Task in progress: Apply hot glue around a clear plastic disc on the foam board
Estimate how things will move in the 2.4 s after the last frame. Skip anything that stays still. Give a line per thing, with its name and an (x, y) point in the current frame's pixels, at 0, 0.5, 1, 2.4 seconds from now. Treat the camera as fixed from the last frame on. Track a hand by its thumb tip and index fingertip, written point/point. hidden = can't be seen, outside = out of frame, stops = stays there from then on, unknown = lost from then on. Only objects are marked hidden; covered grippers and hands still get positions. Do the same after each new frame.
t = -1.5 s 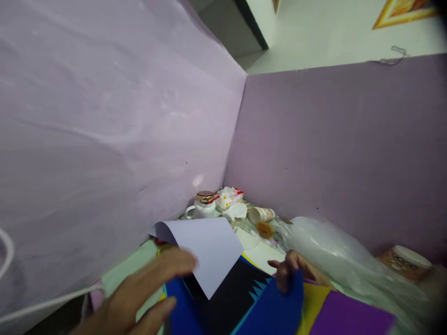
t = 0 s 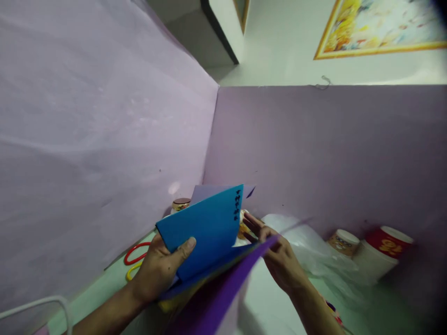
stack of colored paper sheets: (213, 251) (199, 225) (289, 197) (297, 227)
right hand: (259, 245)/(260, 243) (277, 212)/(272, 201) (322, 165)/(324, 154) outside

